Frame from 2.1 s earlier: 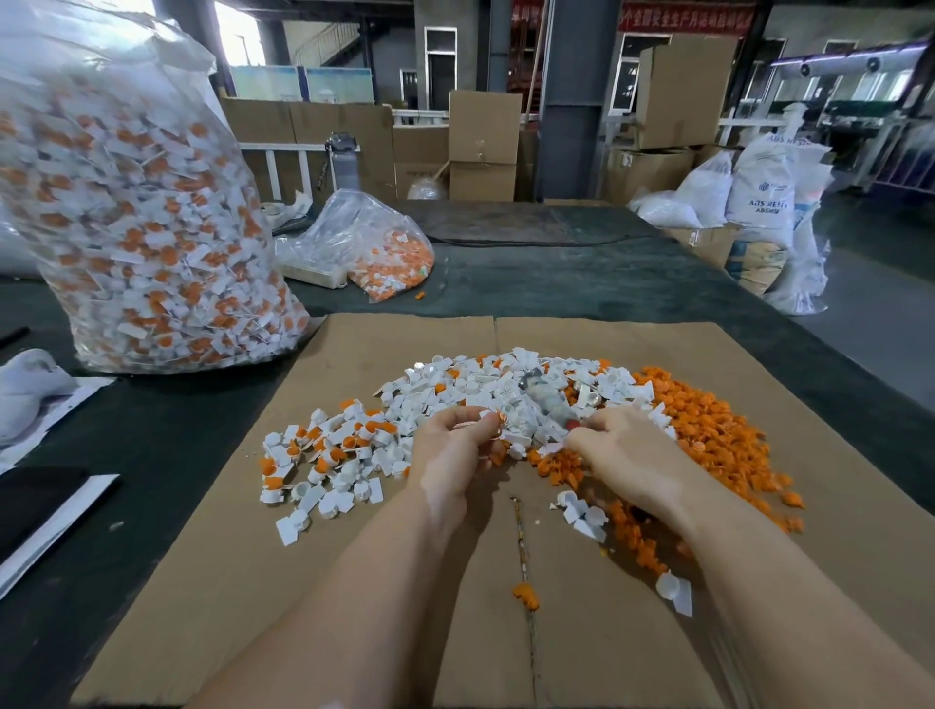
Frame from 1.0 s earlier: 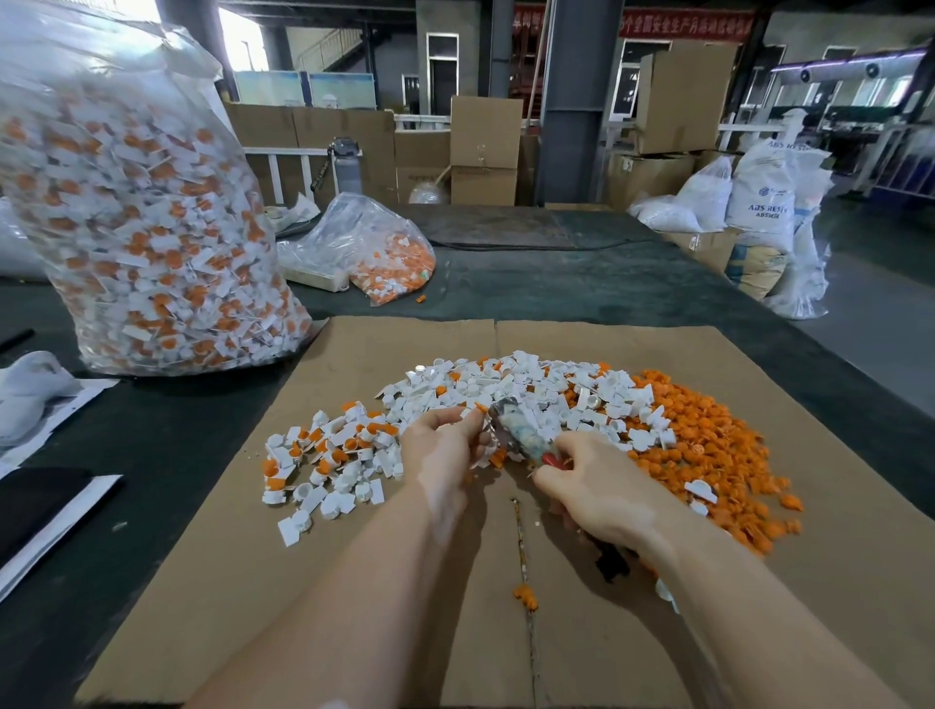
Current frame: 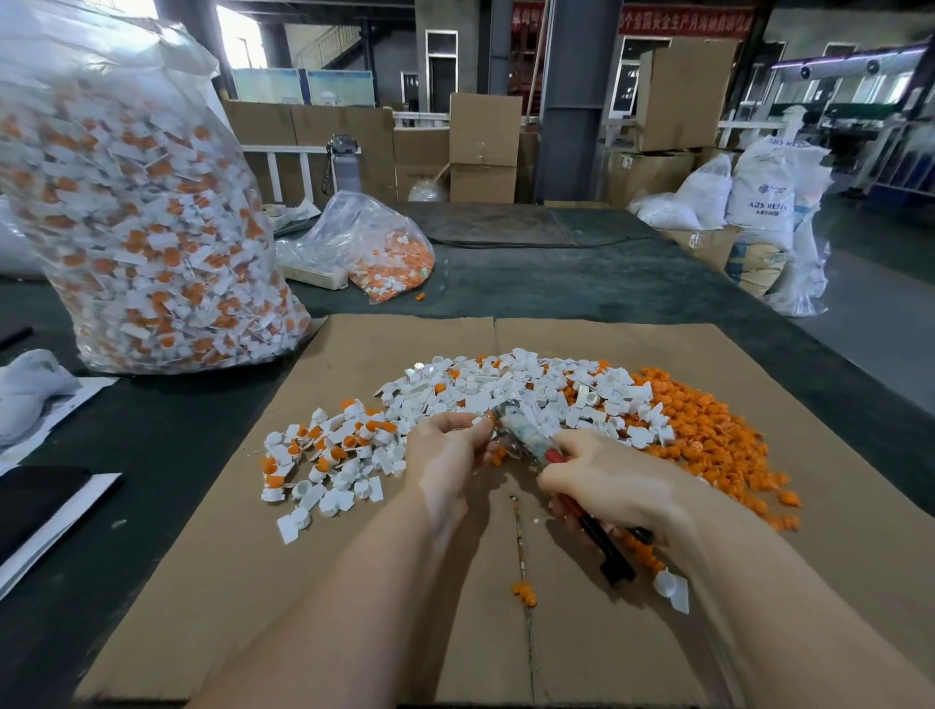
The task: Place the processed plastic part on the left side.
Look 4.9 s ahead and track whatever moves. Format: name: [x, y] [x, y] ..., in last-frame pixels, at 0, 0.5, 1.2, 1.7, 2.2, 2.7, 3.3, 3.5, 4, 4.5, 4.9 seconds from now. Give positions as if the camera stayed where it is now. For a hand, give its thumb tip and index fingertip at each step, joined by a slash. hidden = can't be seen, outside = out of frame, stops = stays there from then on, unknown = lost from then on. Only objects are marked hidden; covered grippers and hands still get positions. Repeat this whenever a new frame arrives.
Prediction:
red and black handled pliers: [554, 460] [553, 466] [606, 449] stops
assembled white and orange plastic part: [492, 420] [492, 426] [504, 453] [509, 458] [508, 468] [505, 460] [502, 454] [449, 425] [344, 417] hidden hidden
small white plastic housing: hidden hidden hidden hidden hidden hidden hidden hidden hidden [516, 445] [526, 472]
left hand: [490, 425]/[488, 422] [489, 430]/[490, 429] [492, 439]/[504, 429] [522, 482]/[522, 442] [519, 478]/[525, 447] [510, 466]/[516, 444] [510, 459]/[513, 444] [459, 424]/[460, 416] [341, 418]/[338, 407] [496, 447]/[517, 408] [522, 458]/[527, 451]
right hand: [540, 477]/[548, 478] [527, 480]/[554, 482] [573, 452]/[620, 423] [517, 474]/[515, 471] [522, 478]/[515, 472] [539, 468]/[530, 455] [540, 473]/[531, 462] [546, 468]/[534, 464] [554, 468]/[544, 461] [550, 496]/[557, 486] [556, 493]/[548, 476]

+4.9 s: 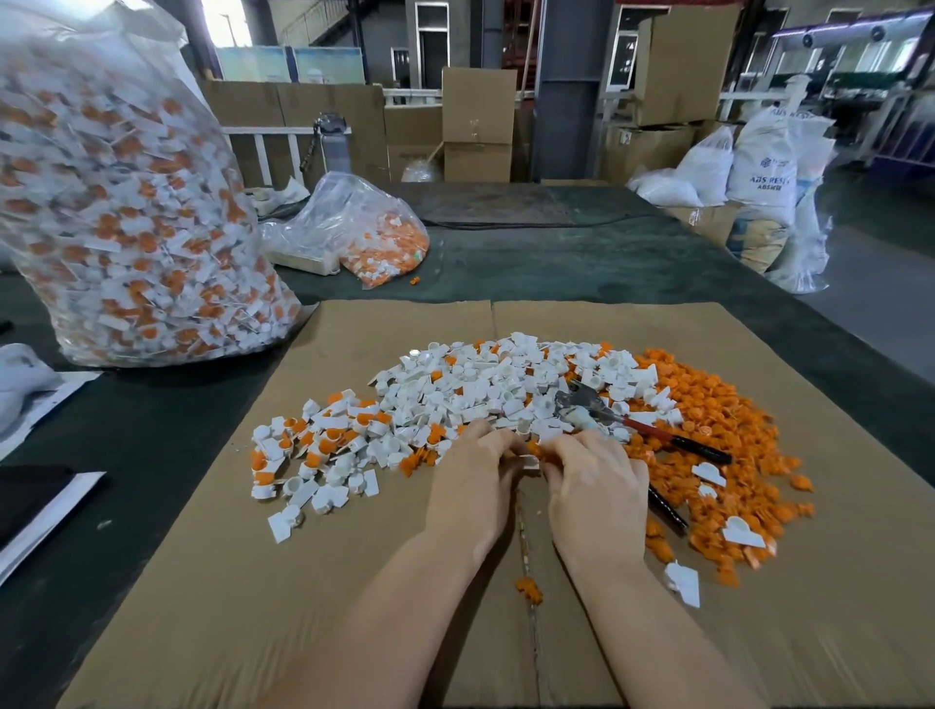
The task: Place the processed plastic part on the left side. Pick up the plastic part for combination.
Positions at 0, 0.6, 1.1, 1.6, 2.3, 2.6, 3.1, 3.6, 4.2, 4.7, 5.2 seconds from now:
red and black handled pliers: [618, 428] [618, 428] [618, 428] [618, 428] [618, 428] [618, 428] [618, 428] [618, 428] [615, 428] [579, 420] [556, 465]
small white plastic housing: [527, 462] [529, 463] [522, 453] [535, 469] [516, 444] [525, 453] [511, 449] [513, 451] [515, 433] [507, 424] [499, 421]
small orange plastic cap: [535, 449] [539, 453] [538, 450] [538, 454] [529, 450] [530, 461] [521, 454] [520, 454] [515, 438] [511, 426] [510, 432]
left hand: [522, 447]/[528, 440] [532, 470]/[542, 453] [527, 450]/[525, 434] [529, 457]/[537, 449] [514, 446]/[517, 447] [519, 456]/[521, 450] [506, 447]/[522, 429] [509, 449]/[524, 434] [517, 432]/[520, 423] [507, 426]/[507, 416] [495, 423]/[494, 414]
right hand: [559, 482]/[550, 465] [555, 464]/[548, 458] [557, 456]/[552, 452] [554, 467]/[548, 459] [535, 460]/[544, 472] [537, 462]/[546, 483] [518, 468]/[516, 436] [524, 463]/[519, 443] [609, 434]/[643, 401] [571, 419]/[593, 437] [555, 485]/[570, 505]

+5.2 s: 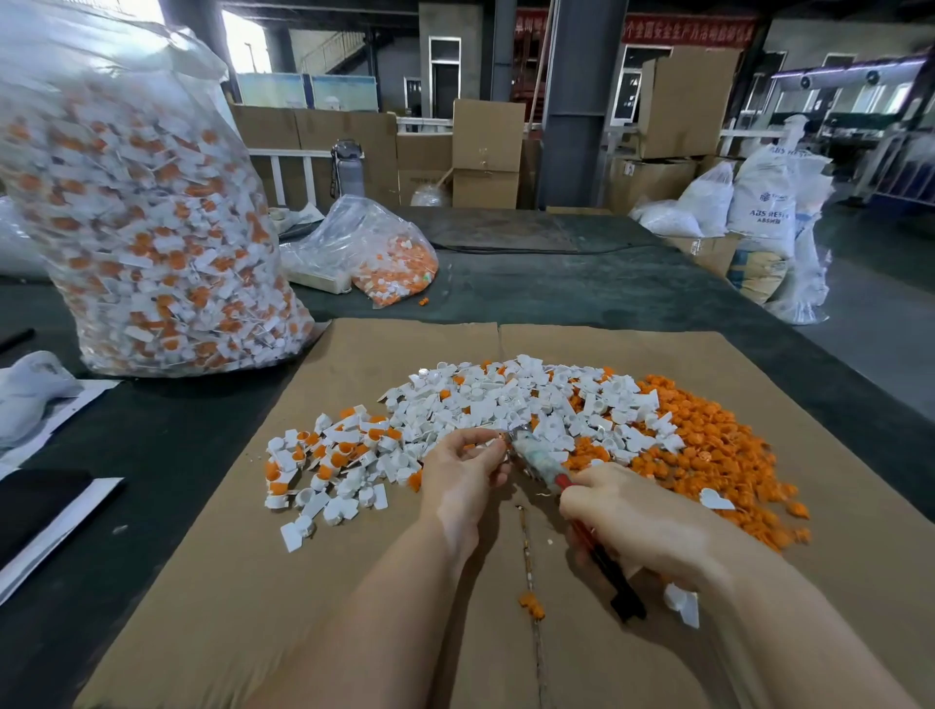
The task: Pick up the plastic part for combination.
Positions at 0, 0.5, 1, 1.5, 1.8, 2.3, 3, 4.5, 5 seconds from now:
red and black handled pliers: [562, 482] [561, 493] [621, 461] [626, 452] stops
small white plastic housing: [505, 440] [504, 443] [513, 459] [522, 471] [509, 475] [466, 484] [406, 497] stops
small orange plastic cap: [516, 451] [515, 458] [513, 464] [523, 477] [509, 478] [466, 484] [406, 491] stops
left hand: [502, 442]/[501, 433] [498, 446]/[497, 437] [505, 450]/[513, 425] [514, 459]/[517, 439] [495, 451]/[512, 444] [416, 445]/[426, 441] [542, 458]/[545, 435] [525, 468]/[534, 452] [532, 478]/[537, 463]
right hand: [559, 503]/[574, 522] [544, 497]/[565, 504] [584, 467]/[639, 449] [532, 484]/[530, 468] [568, 473]/[569, 470] [569, 479]/[567, 474] [593, 494]/[581, 468] [544, 474]/[557, 487] [546, 488]/[563, 506]

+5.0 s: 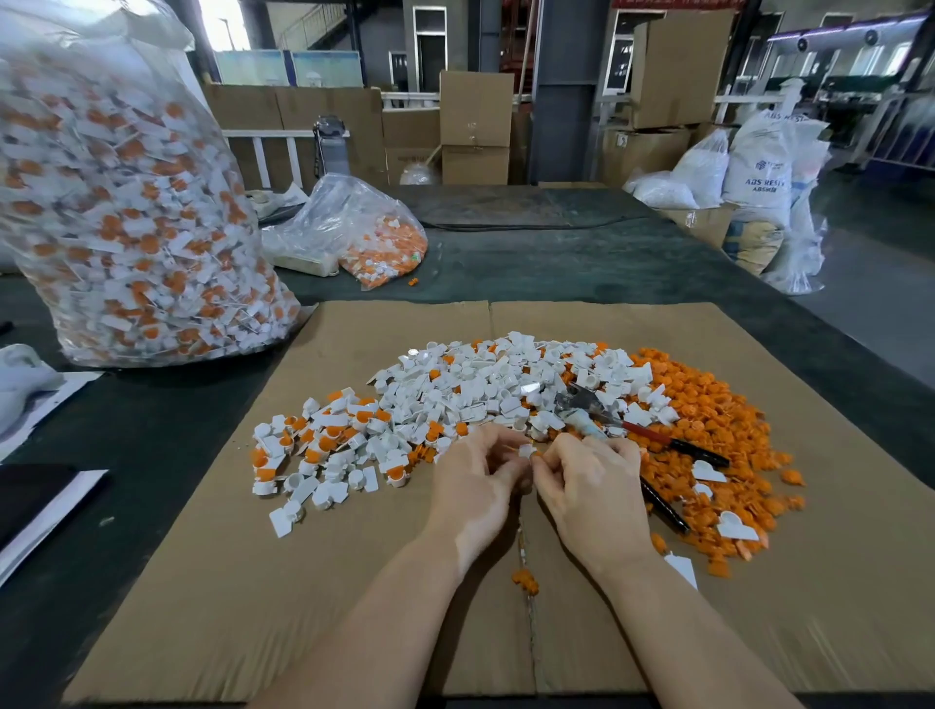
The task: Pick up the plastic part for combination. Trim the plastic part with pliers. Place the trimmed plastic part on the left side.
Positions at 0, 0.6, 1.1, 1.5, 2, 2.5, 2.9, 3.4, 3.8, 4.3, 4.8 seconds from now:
red and black handled pliers: [617, 431] [617, 431] [617, 431] [612, 429] [565, 433] [560, 452] [560, 457] [614, 442] [622, 429] stops
small white plastic housing: [524, 450] [516, 443] [518, 440] [519, 430] [513, 421] [496, 415] [498, 419] [510, 432] [521, 446] [520, 456] [484, 433]
small orange plastic cap: [529, 447] [526, 451] [528, 446] [522, 431] hidden hidden hidden [510, 438] [521, 452] [524, 458] hidden
left hand: [523, 455]/[528, 440] [514, 447]/[528, 428] [526, 439]/[528, 427] [516, 428]/[519, 415] [510, 417]/[505, 404] [497, 415]/[494, 407] [498, 420]/[494, 411] [499, 423]/[509, 400] [509, 431]/[525, 421] [533, 463]/[539, 429] [492, 427]/[501, 415]
right hand: [539, 465]/[556, 482] [533, 465]/[529, 440] [535, 461]/[531, 435] [603, 450]/[636, 430] [555, 436]/[580, 467] [544, 457]/[558, 489] [532, 451]/[554, 471] [590, 438]/[633, 428] [559, 441]/[553, 413] [533, 465]/[529, 457] [552, 452]/[547, 449]

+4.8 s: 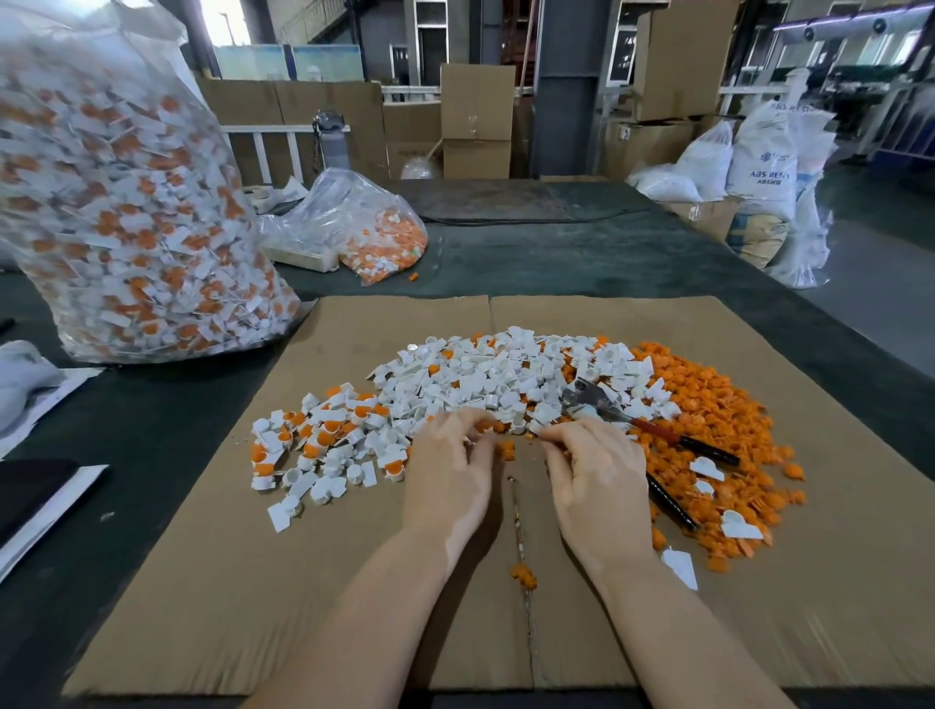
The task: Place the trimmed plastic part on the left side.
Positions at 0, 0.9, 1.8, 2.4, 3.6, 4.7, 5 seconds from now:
small white plastic housing: hidden hidden [505, 434] [507, 437] [523, 440] [518, 441] [515, 437]
small orange plastic cap: hidden hidden hidden [553, 442] [533, 446] [528, 447] [535, 437]
left hand: [490, 422]/[499, 410] [464, 425]/[477, 407] [503, 433]/[505, 405] [513, 429]/[510, 414] [519, 441]/[526, 434] [521, 442]/[529, 426] [520, 439]/[525, 424]
right hand: [551, 447]/[546, 444] [566, 476]/[571, 471] [568, 467]/[558, 459] [546, 461]/[557, 454] [530, 451]/[537, 464] [525, 457]/[535, 457] [541, 446]/[540, 452]

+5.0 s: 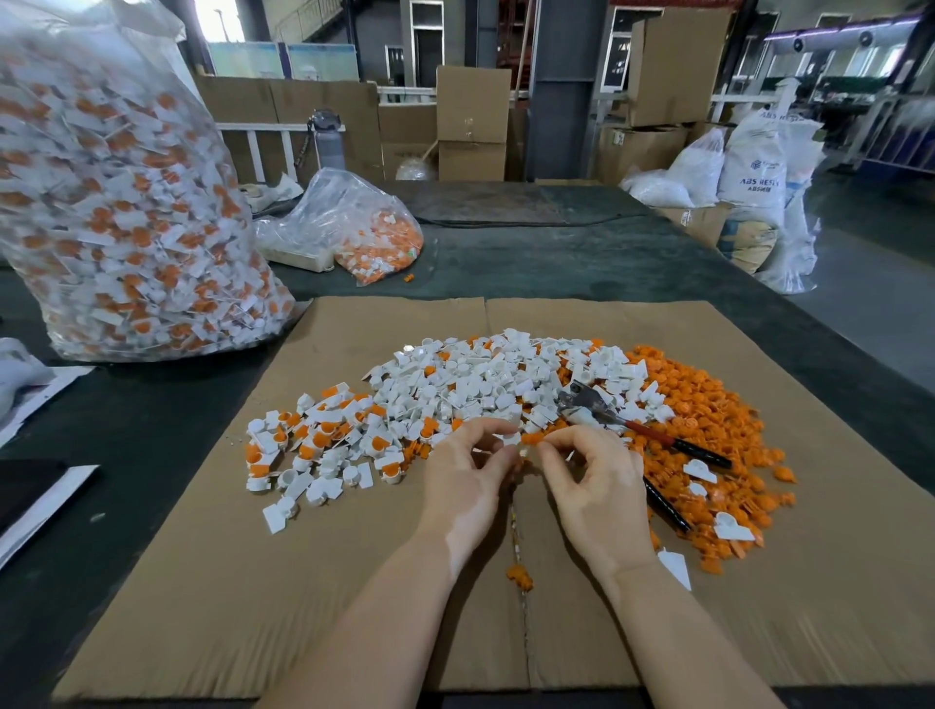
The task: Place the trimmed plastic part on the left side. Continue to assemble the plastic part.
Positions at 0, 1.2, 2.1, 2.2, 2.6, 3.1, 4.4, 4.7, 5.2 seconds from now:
small white plastic housing: [511, 439] [528, 453] [518, 459] [520, 469] [522, 470] hidden [513, 441] [522, 451] [514, 446]
small orange plastic cap: [532, 439] [535, 438] [522, 451] [526, 454] [527, 454] [529, 519] [525, 555] stops
left hand: [517, 440]/[522, 426] [533, 443]/[541, 432] [524, 447]/[537, 441] [527, 452]/[540, 445] [529, 451]/[542, 445] [524, 511]/[540, 509] [512, 447]/[514, 441] [520, 454]/[525, 456] [509, 446]/[518, 431]
right hand: [537, 448]/[537, 454] [546, 437]/[537, 451] [531, 455]/[521, 448] [534, 453]/[521, 449] [538, 454]/[524, 448] [568, 441]/[561, 434] [535, 453]/[532, 448] [536, 468]/[538, 468] [527, 460]/[520, 425]

